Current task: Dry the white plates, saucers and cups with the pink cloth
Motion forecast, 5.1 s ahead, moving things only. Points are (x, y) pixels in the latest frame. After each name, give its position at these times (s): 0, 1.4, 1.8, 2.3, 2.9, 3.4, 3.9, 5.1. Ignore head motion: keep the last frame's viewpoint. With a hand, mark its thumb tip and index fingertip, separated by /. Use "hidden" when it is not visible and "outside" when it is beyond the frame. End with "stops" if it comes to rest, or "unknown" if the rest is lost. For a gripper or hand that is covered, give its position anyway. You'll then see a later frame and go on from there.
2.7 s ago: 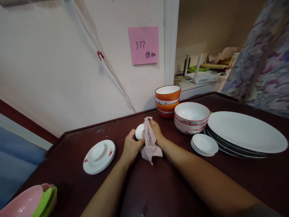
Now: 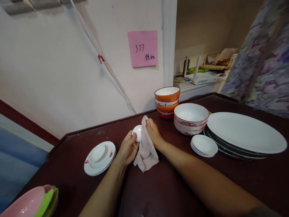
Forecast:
small white saucer: (138, 133) (137, 132) (133, 129) (129, 128) (177, 122) (202, 139) (202, 139) (207, 144)
left hand: (137, 133)/(137, 134) (135, 133)/(136, 133) (129, 130)/(129, 130) (130, 132)/(130, 130) (142, 136)/(134, 123) (144, 136)/(140, 126) (144, 136)/(142, 128) unknown
right hand: (145, 122)/(145, 125) (139, 132)/(138, 125) (146, 126)/(145, 120) (143, 118)/(137, 114) (194, 133)/(183, 132) (219, 151)/(212, 152) (214, 153)/(208, 152) unknown

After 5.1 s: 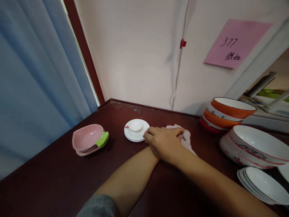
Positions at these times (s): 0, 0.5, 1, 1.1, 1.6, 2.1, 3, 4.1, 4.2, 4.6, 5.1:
pink cloth: (185, 137) (185, 137) (185, 137) (185, 137) (185, 137) (180, 145) (181, 139) (183, 140) (184, 140) (181, 141) (181, 141)
small white saucer: (136, 126) (133, 127) (171, 109) (178, 113) (171, 117) (166, 114) (172, 118) stops

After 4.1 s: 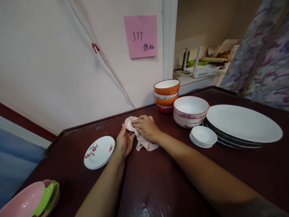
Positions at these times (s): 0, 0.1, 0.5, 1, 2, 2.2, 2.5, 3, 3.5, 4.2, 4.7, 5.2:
small white saucer: (131, 124) (130, 125) (130, 124) (130, 124) (129, 126) (132, 124) (137, 120) (136, 126) (139, 126) (137, 125) stops
left hand: (125, 123)/(131, 120) (124, 124)/(131, 120) (123, 124)/(130, 121) (121, 123)/(132, 120) (126, 122)/(136, 124) (131, 123)/(136, 124) (133, 125)/(134, 123) (135, 127)/(135, 125) (140, 131)/(138, 129) (137, 128)/(135, 126) stops
right hand: (135, 128)/(131, 127) (133, 129)/(128, 126) (133, 133)/(133, 131) (134, 131)/(133, 131) (133, 131)/(134, 132) (137, 124)/(139, 129) (141, 116)/(141, 120) (140, 118)/(140, 121) stops

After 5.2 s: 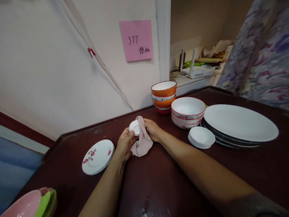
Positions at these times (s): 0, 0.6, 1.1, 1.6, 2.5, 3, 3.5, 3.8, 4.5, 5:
pink cloth: (142, 139) (142, 141) (142, 141) (142, 141) (142, 142) (141, 138) (141, 137) (139, 142) stops
small white saucer: (135, 128) (133, 127) (134, 127) (134, 127) (131, 123) (134, 124) (134, 123) (130, 127) stops
left hand: (135, 131)/(134, 129) (132, 130)/(131, 128) (131, 129)/(131, 128) (132, 129)/(131, 128) (130, 128)/(129, 126) (137, 129)/(134, 127) (134, 128)/(132, 125) (126, 126)/(130, 123) stops
right hand: (138, 121)/(139, 124) (137, 124)/(138, 124) (138, 125)/(138, 124) (138, 124)/(138, 124) (137, 127)/(138, 124) (140, 124)/(138, 123) (140, 123)/(137, 122) (136, 127)/(134, 127) (136, 132)/(131, 132) (134, 132)/(127, 131)

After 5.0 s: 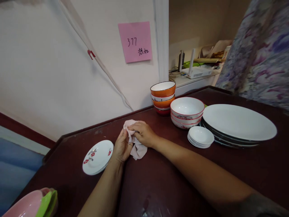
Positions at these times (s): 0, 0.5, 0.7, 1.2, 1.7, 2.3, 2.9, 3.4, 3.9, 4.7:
small white saucer: (128, 127) hidden hidden hidden (129, 128) (126, 129) (127, 129) (125, 127) (132, 132) (134, 127)
left hand: (127, 128)/(129, 125) (131, 129)/(129, 122) (126, 128)/(130, 126) (124, 127)/(129, 125) (123, 126)/(133, 125) (118, 127)/(133, 124) (120, 126)/(133, 124) (122, 127)/(126, 123) (126, 127)/(136, 124) (138, 134)/(131, 121)
right hand: (134, 132)/(127, 131) (134, 132)/(126, 127) (135, 133)/(128, 132) (134, 134)/(128, 133) (133, 135)/(131, 136) (134, 136)/(129, 137) (132, 136)/(125, 133) (133, 134)/(129, 133) (137, 127)/(136, 125) (139, 126)/(139, 127)

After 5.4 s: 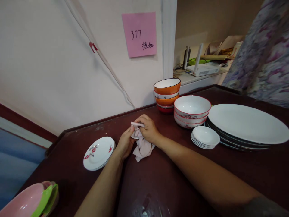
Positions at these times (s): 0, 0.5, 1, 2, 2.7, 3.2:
small white saucer: (135, 133) (133, 129) (131, 128) (129, 125) (173, 135) (207, 131)
left hand: (134, 126)/(139, 125) (132, 125)/(135, 121) (125, 124)/(133, 124) (120, 125)/(133, 122) (128, 122)/(137, 121) (134, 124)/(137, 122)
right hand: (142, 127)/(135, 125) (137, 131)/(140, 125) (143, 118)/(143, 124) (134, 131)/(135, 131) (187, 147)/(181, 145) (217, 141)/(211, 140)

